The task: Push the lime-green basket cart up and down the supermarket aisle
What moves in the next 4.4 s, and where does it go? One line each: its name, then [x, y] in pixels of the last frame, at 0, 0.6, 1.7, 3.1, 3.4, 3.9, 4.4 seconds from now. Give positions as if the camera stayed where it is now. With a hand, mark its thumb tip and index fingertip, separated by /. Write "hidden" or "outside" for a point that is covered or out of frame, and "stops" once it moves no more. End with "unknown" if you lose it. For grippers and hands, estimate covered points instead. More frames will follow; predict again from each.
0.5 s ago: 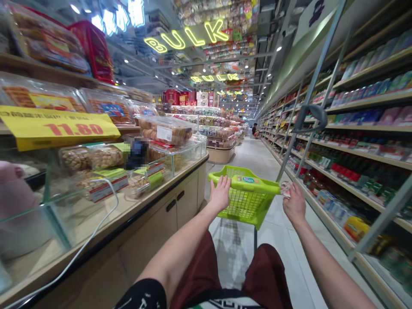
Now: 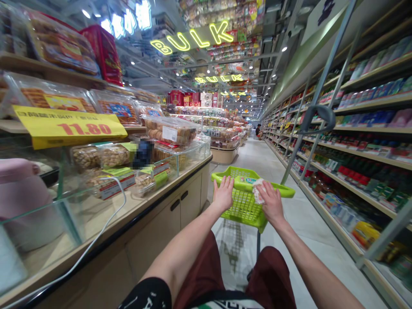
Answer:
small white patterned cloth: [259, 191] [260, 188] [259, 187] [245, 184] [253, 186] [254, 188] [230, 179]
left hand: [229, 197]/[233, 180] [229, 197]/[233, 180] [246, 190]/[242, 178] [240, 188]/[244, 177] [247, 193]/[257, 187] [252, 194]/[259, 186] [227, 182]/[231, 176]
right hand: [267, 200]/[257, 187] [267, 197]/[259, 184] [260, 194]/[261, 178] [267, 200]/[268, 188] [266, 200]/[266, 187] stops

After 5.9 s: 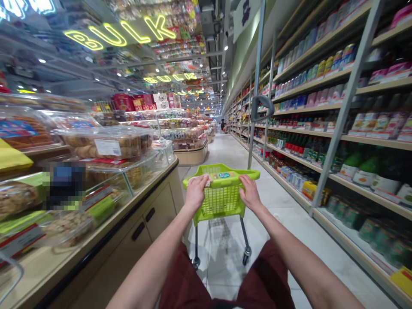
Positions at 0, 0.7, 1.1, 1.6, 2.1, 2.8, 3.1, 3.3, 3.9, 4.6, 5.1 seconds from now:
lime-green basket cart: [220, 191] [219, 194] [220, 195] [222, 193] [216, 192] stops
small white patterned cloth: [207, 181] [212, 185] [219, 185] [218, 184] [226, 185] [228, 186] [233, 187] [220, 187] [236, 186] [230, 187] [229, 187]
left hand: [204, 185]/[209, 179] [207, 190]/[214, 181] [215, 189]/[221, 180] [214, 188]/[219, 181] [222, 190]/[226, 181] [224, 191]/[229, 182] [227, 192]/[233, 183] [216, 190]/[221, 182] [231, 190]/[237, 183] [225, 193]/[230, 184] [224, 194]/[229, 184]
right hand: [242, 189]/[239, 177] [229, 190]/[223, 181] [228, 188]/[226, 180] [235, 188]/[231, 179] [243, 183]/[239, 177] [247, 188]/[245, 181] [248, 190]/[244, 182] [249, 190]/[245, 183] [260, 189]/[255, 182] [257, 191]/[255, 182] [257, 191]/[256, 180]

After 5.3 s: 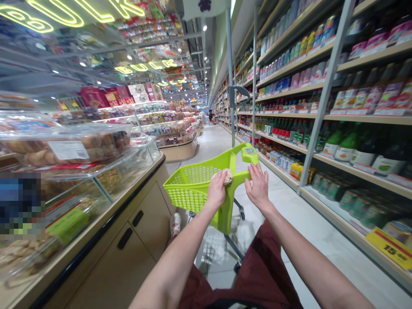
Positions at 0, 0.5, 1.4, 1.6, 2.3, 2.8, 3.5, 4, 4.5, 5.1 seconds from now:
small white patterned cloth: [227, 178] [235, 175] [232, 178] [226, 178] [219, 176] [251, 174] [247, 175] [222, 175] [230, 174] [246, 189]
left hand: [223, 182]/[228, 172] [231, 181]/[237, 171] [226, 184]/[232, 174] [222, 184]/[226, 173] [217, 181]/[221, 173] [245, 180]/[250, 169] [243, 181]/[248, 170] [219, 181]/[224, 172] [227, 180]/[230, 170] [244, 191]/[238, 179]
right hand: [247, 179]/[247, 167] [251, 180]/[252, 167] [247, 180]/[244, 168] [240, 185]/[235, 172] [247, 183]/[242, 171] [260, 176]/[258, 164] [259, 183]/[254, 170] [240, 178]/[235, 169] [245, 184]/[238, 175] [250, 184]/[249, 177]

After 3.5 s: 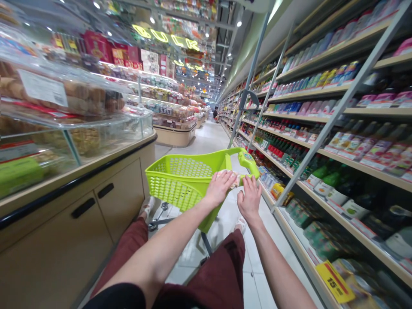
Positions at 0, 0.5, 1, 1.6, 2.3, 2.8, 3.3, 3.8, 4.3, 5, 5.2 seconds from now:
small white patterned cloth: [234, 181] [210, 174] [218, 175] [229, 195] [229, 186] [216, 195] [215, 195] [215, 192] [223, 178] [232, 175] [218, 185]
left hand: [229, 186]/[237, 177] [205, 178]/[212, 171] [213, 180]/[219, 171] [227, 196]/[224, 183] [222, 200]/[227, 191] [205, 210]/[211, 196] [204, 210]/[209, 192] [203, 211]/[207, 193] [200, 212]/[202, 194] [201, 209]/[203, 190] [201, 208]/[203, 189]
right hand: [243, 192]/[242, 179] [226, 183]/[224, 172] [229, 190]/[226, 179] [235, 191]/[236, 184] [235, 197]/[230, 183] [222, 203]/[214, 196] [219, 205]/[212, 196] [221, 200]/[214, 192] [228, 186]/[222, 177] [235, 183]/[230, 173] [221, 196]/[215, 187]

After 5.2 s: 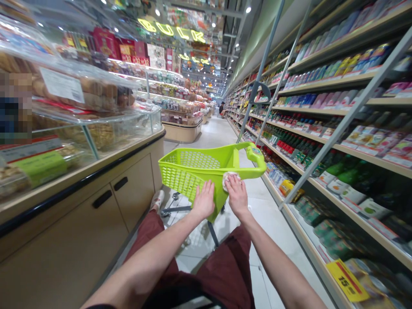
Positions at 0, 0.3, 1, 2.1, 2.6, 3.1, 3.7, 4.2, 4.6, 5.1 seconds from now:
small white patterned cloth: [228, 180] [230, 176] [228, 182] [232, 178] [233, 174] [236, 173] [235, 172] [233, 170] [228, 177] [221, 172]
left hand: [211, 203]/[213, 184] [207, 193]/[210, 176] unknown
right hand: [231, 190]/[225, 182] [236, 184]/[229, 175] [234, 190]/[231, 177] [232, 190]/[225, 183] [237, 182]/[229, 176] [240, 177]/[233, 170] [238, 176]/[231, 170] [237, 177]/[229, 169] [232, 183]/[225, 175] [221, 175]/[219, 165]

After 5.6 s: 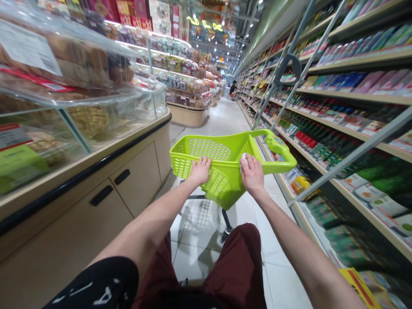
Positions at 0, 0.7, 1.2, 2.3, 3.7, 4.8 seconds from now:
small white patterned cloth: [244, 160] [221, 163] [234, 160] [224, 165] [200, 159] [194, 158]
right hand: [243, 171]/[240, 161] [222, 166]/[221, 158] [235, 165]/[232, 159] [227, 170]/[225, 160] [227, 175]/[223, 169] [225, 177]/[223, 171]

